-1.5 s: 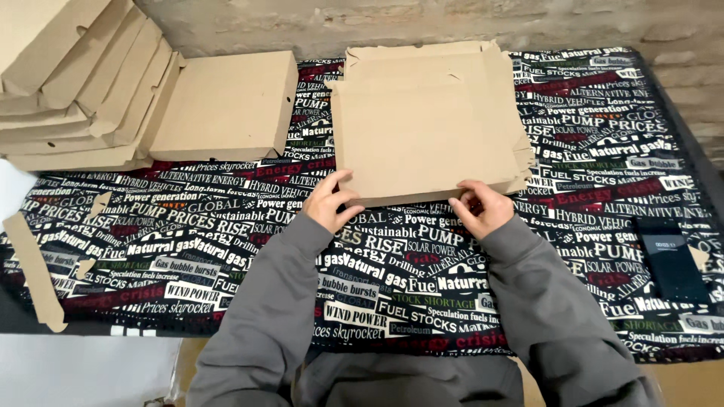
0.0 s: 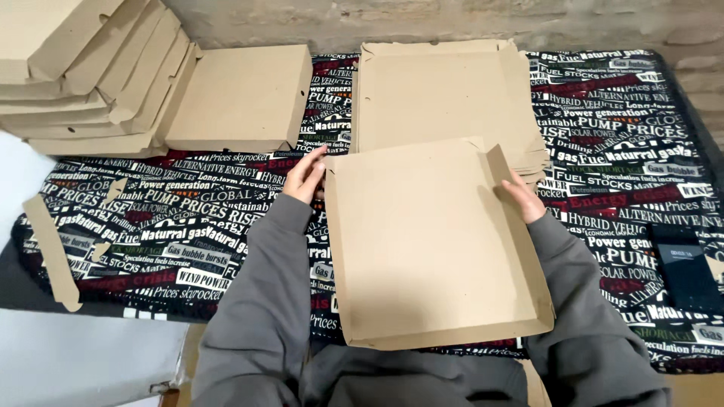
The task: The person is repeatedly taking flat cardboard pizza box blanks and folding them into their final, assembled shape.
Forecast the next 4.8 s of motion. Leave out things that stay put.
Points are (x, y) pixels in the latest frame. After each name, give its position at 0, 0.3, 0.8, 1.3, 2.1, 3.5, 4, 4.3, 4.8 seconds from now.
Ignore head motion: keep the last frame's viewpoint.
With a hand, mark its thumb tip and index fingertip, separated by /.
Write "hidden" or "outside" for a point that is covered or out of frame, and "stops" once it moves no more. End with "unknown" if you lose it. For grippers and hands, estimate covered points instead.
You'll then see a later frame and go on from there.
brown cardboard pizza box half: (436, 243) (437, 248) (435, 250) (437, 238) (336, 109) (258, 102) (243, 114) (242, 118) (241, 121)
left hand: (323, 167)/(326, 150) (330, 174)/(334, 165) (334, 186)/(331, 172) (326, 179)/(331, 161) (238, 150)/(240, 142) (282, 159)/(273, 143) (263, 163)/(244, 168) (324, 162)/(315, 154) (313, 165)/(311, 165)
right hand: (496, 184)/(496, 169) (493, 183)/(497, 166) (501, 182)/(505, 169) (519, 177)/(522, 168) (534, 171)/(499, 166) unknown

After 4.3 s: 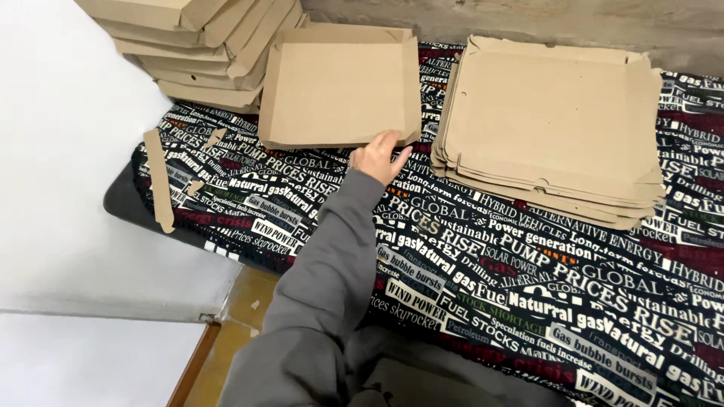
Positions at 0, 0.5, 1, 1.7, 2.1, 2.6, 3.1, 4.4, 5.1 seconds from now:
brown cardboard pizza box half with notches: (552, 119) (552, 119) (552, 119) (552, 119) (552, 119) (552, 119) (585, 120) (580, 135) (576, 132)
left hand: (410, 147)/(402, 137) (399, 147)/(397, 147) (404, 151)/(395, 156) (395, 143)/(386, 149) (389, 146)/(378, 155) (456, 171)/(459, 154) (460, 165)/(465, 157) (470, 186)/(469, 183) (464, 181)/(462, 176)

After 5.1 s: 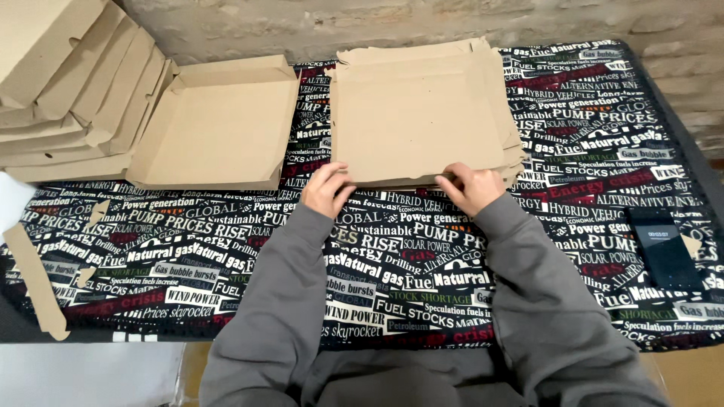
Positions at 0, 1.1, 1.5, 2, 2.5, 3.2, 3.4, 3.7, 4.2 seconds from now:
brown cardboard pizza box half with notches: (419, 120) (399, 136) (397, 134) (401, 130) (399, 128) (413, 155) (409, 177) (412, 197) (412, 204)
left hand: (355, 185)/(351, 180) (354, 187)/(323, 156) (401, 223)/(393, 227) (398, 211)/(391, 212) (399, 213)/(391, 207) (325, 182)/(326, 164) (327, 186)/(324, 169) (294, 166)/(287, 159) (295, 164)/(299, 156)
right hand: (440, 179)/(448, 174) (440, 193)/(437, 184) (423, 195)/(437, 186) (417, 200)/(433, 191) (416, 197)/(425, 193) (489, 167)/(505, 145) (484, 183)/(482, 160) (495, 178)/(480, 153) (488, 182)/(471, 153)

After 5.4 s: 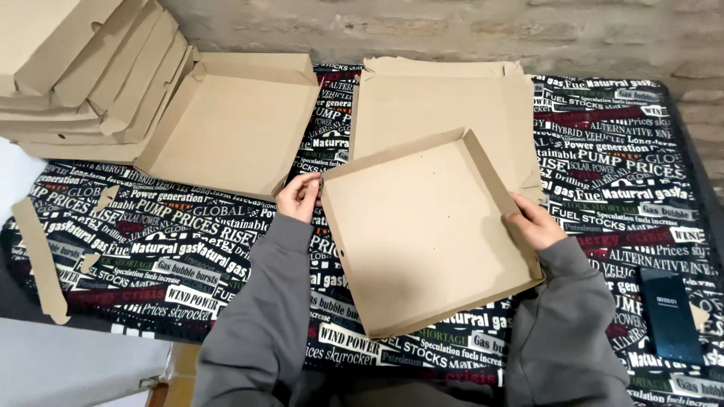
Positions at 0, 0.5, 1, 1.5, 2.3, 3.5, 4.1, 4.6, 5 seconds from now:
brown cardboard pizza box half: (235, 124) (235, 124) (235, 124) (254, 132) (466, 184) (413, 215) (399, 250) (390, 254) (387, 255)
brown cardboard pizza box half with notches: (428, 232) (432, 231) (436, 222) (420, 217) hidden (411, 217) (397, 249) (390, 254) (388, 255)
left hand: (316, 182)/(319, 174) (319, 183)/(324, 181) (299, 174)/(275, 157) (296, 195)/(284, 189) (363, 290)/(354, 265) (355, 304)/(342, 289) (304, 217)/(307, 205) (289, 190)/(287, 179) (283, 187)/(284, 177)
right hand: (507, 217)/(499, 192) (510, 210)/(500, 188) (520, 213)/(518, 193) (509, 234)/(509, 211) (555, 261)/(561, 243) (512, 257)/(511, 244) (501, 287)/(495, 262) (494, 290)/(491, 266) (493, 287)/(487, 261)

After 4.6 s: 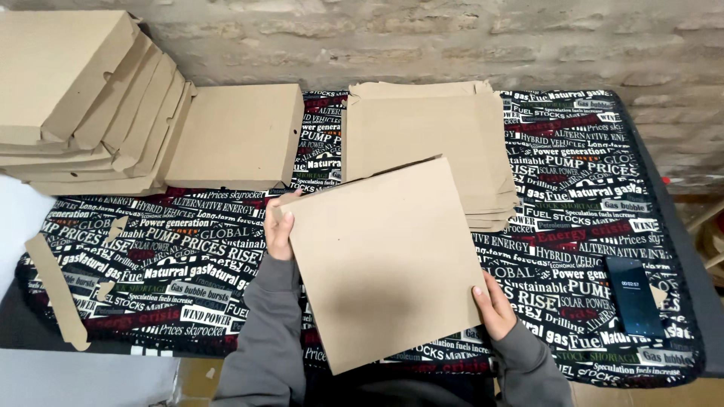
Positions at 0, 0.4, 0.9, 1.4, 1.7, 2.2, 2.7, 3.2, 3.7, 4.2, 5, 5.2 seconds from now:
brown cardboard pizza box half: (384, 265) (381, 265) (383, 266) (390, 259) (407, 231) (405, 272) (393, 277) (390, 282) (389, 290) (386, 300) (380, 302) (378, 301)
brown cardboard pizza box half with notches: (384, 265) (381, 265) (382, 266) (388, 261) (394, 265) (405, 272) (394, 277) (390, 282) (389, 290) (385, 300) (378, 303) (376, 302)
left hand: (290, 214)/(287, 204) (285, 212)/(285, 203) (286, 208)/(282, 187) (296, 213)/(296, 196) (341, 297)/(316, 254) (314, 319)/(309, 280) (303, 338)/(295, 290) (292, 328)/(290, 294) (308, 330)/(298, 287) (424, 234)/(403, 214) (432, 242)/(417, 211) (430, 245)/(419, 210)
right hand: (478, 289)/(474, 268) (476, 287)/(471, 265) (478, 286)/(473, 264) (485, 285)/(484, 260) (484, 283)/(482, 264) (506, 245)/(493, 226) (499, 221)/(490, 198) (519, 224)/(487, 207) (500, 229)/(478, 203) (474, 226)/(466, 211) (470, 229)/(454, 221) (485, 229)/(455, 221)

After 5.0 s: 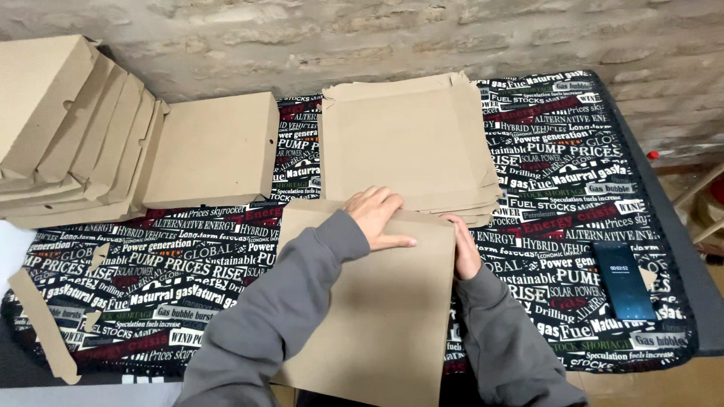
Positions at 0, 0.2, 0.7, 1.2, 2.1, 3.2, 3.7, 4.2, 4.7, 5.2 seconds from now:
brown cardboard pizza box half: (368, 308) (366, 307) (364, 305) (356, 303) (392, 260) (273, 194) (215, 159) (210, 139) stops
brown cardboard pizza box half with notches: (368, 308) (366, 307) (364, 305) (356, 303) (390, 262) (277, 198) (218, 164) (212, 145) stops
left hand: (415, 243)/(399, 211) (414, 246)/(401, 210) (412, 242)/(403, 208) (404, 231)/(389, 211) (301, 278)/(295, 241) (243, 285)/(220, 275) (276, 195)/(240, 214) (275, 178)/(213, 181) (341, 201)/(341, 191) (345, 198)/(346, 193)
right hand: (456, 224)/(440, 216) (472, 222)/(441, 216) (452, 228)/(435, 223) (425, 251)/(432, 208) (492, 205)/(499, 182) (465, 204)/(462, 192) (466, 271)/(463, 251) (452, 277)/(449, 262) (454, 276)/(450, 265) (455, 277)/(455, 258)

